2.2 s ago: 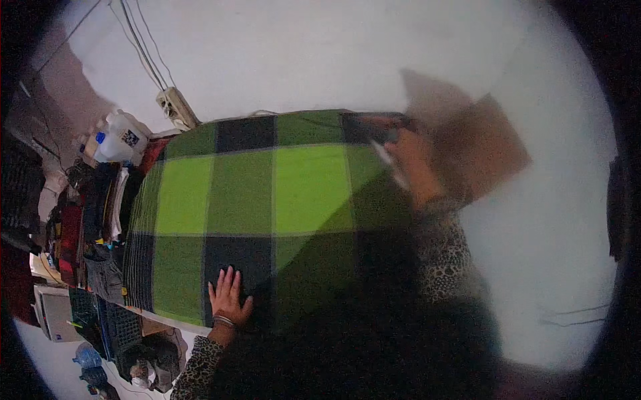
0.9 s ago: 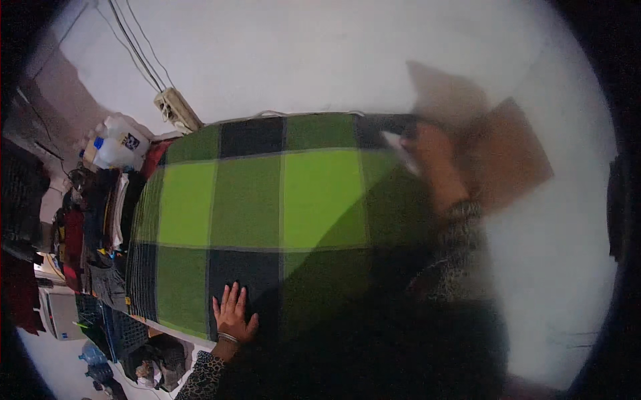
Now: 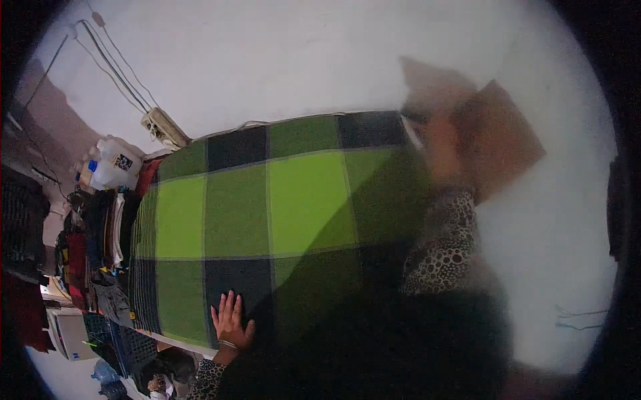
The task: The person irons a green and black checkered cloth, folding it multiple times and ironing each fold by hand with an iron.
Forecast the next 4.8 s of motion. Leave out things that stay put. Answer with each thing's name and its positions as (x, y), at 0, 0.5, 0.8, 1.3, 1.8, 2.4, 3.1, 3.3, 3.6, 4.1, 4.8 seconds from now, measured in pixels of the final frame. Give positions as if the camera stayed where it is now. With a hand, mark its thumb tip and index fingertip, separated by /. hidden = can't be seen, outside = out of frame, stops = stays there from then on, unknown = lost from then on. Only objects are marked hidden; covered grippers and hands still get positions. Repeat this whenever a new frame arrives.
clothes iron: (417, 133) (416, 128) (424, 181) (303, 180) (279, 189) (254, 178) (203, 211) (188, 287) (166, 231) (161, 305) (168, 331)
green and black checkered cloth: (280, 233) (280, 233) (280, 233) (280, 233) (280, 233) (280, 233) (280, 233) (280, 233) (259, 226) (252, 216) (229, 238)
right hand: (418, 126)/(433, 119) (418, 124)/(432, 116) (426, 174)/(434, 163) (301, 181)/(309, 162) (274, 185)/(274, 160) (246, 176)/(252, 156) (200, 219)/(202, 195) (186, 290)/(194, 270) (153, 228)/(160, 208) (162, 306)/(163, 291) (171, 334)/(171, 319)

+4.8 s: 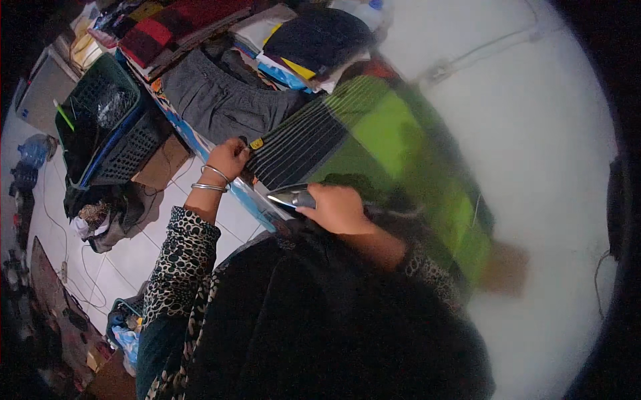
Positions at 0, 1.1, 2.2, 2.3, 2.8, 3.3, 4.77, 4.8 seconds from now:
clothes iron: (294, 202) (428, 268) (410, 171) (411, 170) (410, 162) (411, 159) (404, 160) (403, 161)
green and black checkered cloth: (381, 175) (410, 209) (396, 204) (391, 206) (394, 192) (390, 200) (401, 194) (402, 193)
left hand: (247, 150)/(242, 148) (321, 190)/(320, 162) (395, 89)/(385, 83) (397, 104)/(386, 96) (411, 67)/(411, 64) (393, 108)/(380, 110) (386, 79)/(386, 73) (395, 76)/(390, 70)
right hand: (302, 210)/(319, 196) (430, 270)/(442, 258) (411, 177)/(422, 175) (412, 176)/(424, 175) (409, 167)/(423, 168) (410, 165)/(422, 163) (405, 167)/(415, 161) (406, 168)/(415, 162)

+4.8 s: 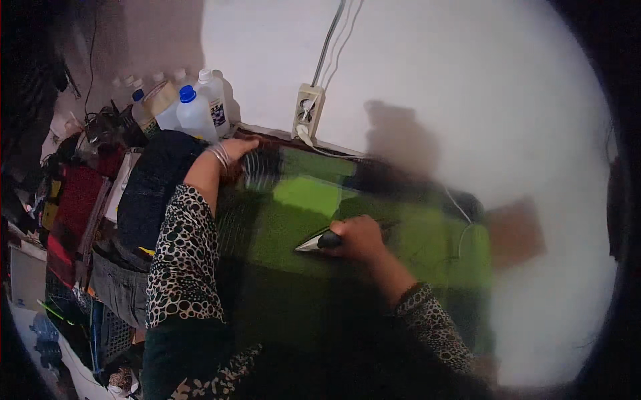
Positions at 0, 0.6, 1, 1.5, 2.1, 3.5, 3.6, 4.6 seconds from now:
clothes iron: (324, 243) (324, 216) (351, 177) (257, 195) (243, 210) (362, 199) (382, 214) hidden
green and black checkered cloth: (346, 272) (343, 261) (345, 262) (333, 265) (344, 256) stops
left hand: (260, 152)/(256, 142) (232, 98)/(233, 94) (241, 112)/(242, 101) (226, 107)/(224, 97) (230, 280)/(207, 256) (230, 278)/(208, 254) (231, 275)/(210, 251) (272, 335)/(252, 321)
right hand: (331, 250)/(340, 234) (325, 222)/(340, 208) (350, 170)/(369, 159) (256, 196)/(263, 180) (246, 213)/(248, 185) (369, 190)/(385, 181) (385, 204)/(398, 198) (532, 254)/(533, 241)

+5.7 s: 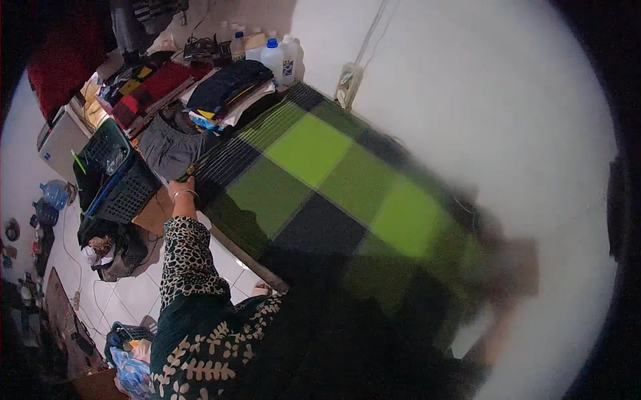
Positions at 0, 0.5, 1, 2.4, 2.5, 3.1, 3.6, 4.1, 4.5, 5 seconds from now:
clothes iron: (498, 266) (498, 266) hidden (388, 137) (382, 135) (390, 131) stops
green and black checkered cloth: (340, 210) (342, 204) (355, 199) (361, 238) (359, 238) (385, 256) (384, 256) (385, 255) (386, 252) (375, 246)
left hand: (191, 178)/(174, 181) (187, 192)/(186, 177) (278, 156)/(272, 150) (260, 289)/(263, 281) (260, 290)/(262, 282) (263, 239)/(261, 238) (268, 186)/(270, 183) (270, 214)/(270, 208) (262, 222)/(266, 212) (247, 242)/(244, 236)
right hand: (502, 282)/(505, 272) (503, 274)/(505, 267) (501, 250)/(506, 244) (395, 137)/(405, 141) (394, 140)/(403, 143) (438, 347)/(445, 345) (431, 351)/(437, 351) (448, 346)/(449, 349) (428, 350)/(437, 347) (433, 347)/(438, 347)

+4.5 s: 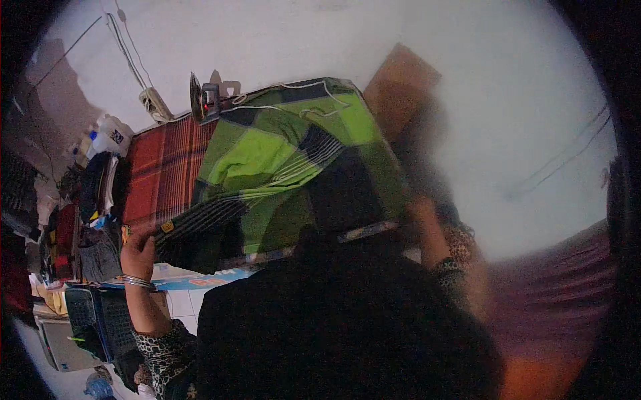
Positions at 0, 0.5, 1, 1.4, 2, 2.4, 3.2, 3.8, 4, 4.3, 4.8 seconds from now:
green and black checkered cloth: (295, 175) (279, 181) (276, 174) (246, 168) (231, 166) (235, 161) (169, 128) (77, 136) (69, 148) (130, 147) (120, 77)
left hand: (150, 239)/(150, 231) (166, 261)/(165, 259) (180, 226)/(182, 228) (254, 162)/(247, 158) (238, 169)/(231, 146) (228, 167)/(203, 117) (198, 221)/(172, 203) (53, 191)/(45, 185) unknown
right hand: (406, 209)/(413, 201) (405, 204)/(413, 199) (390, 169)/(392, 162) (270, 185)/(262, 170) (260, 172)/(248, 159) (246, 158)/(241, 142) outside unknown

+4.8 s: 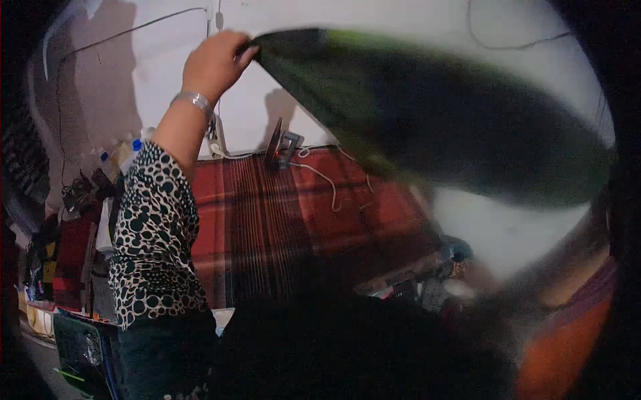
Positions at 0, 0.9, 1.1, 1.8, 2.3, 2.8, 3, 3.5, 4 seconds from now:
green and black checkered cloth: (426, 115) (316, 237) (311, 238) (321, 239) (317, 247) (335, 243) (336, 247) (317, 251) (306, 245)
left hand: (253, 49)/(245, 45) (258, 290)/(250, 300) (256, 303)/(243, 308) (236, 315)/(229, 315) (231, 315)/(224, 319) (227, 308)/(224, 311) (233, 310)/(227, 310) (248, 324)/(239, 321) (252, 329)/(255, 330)

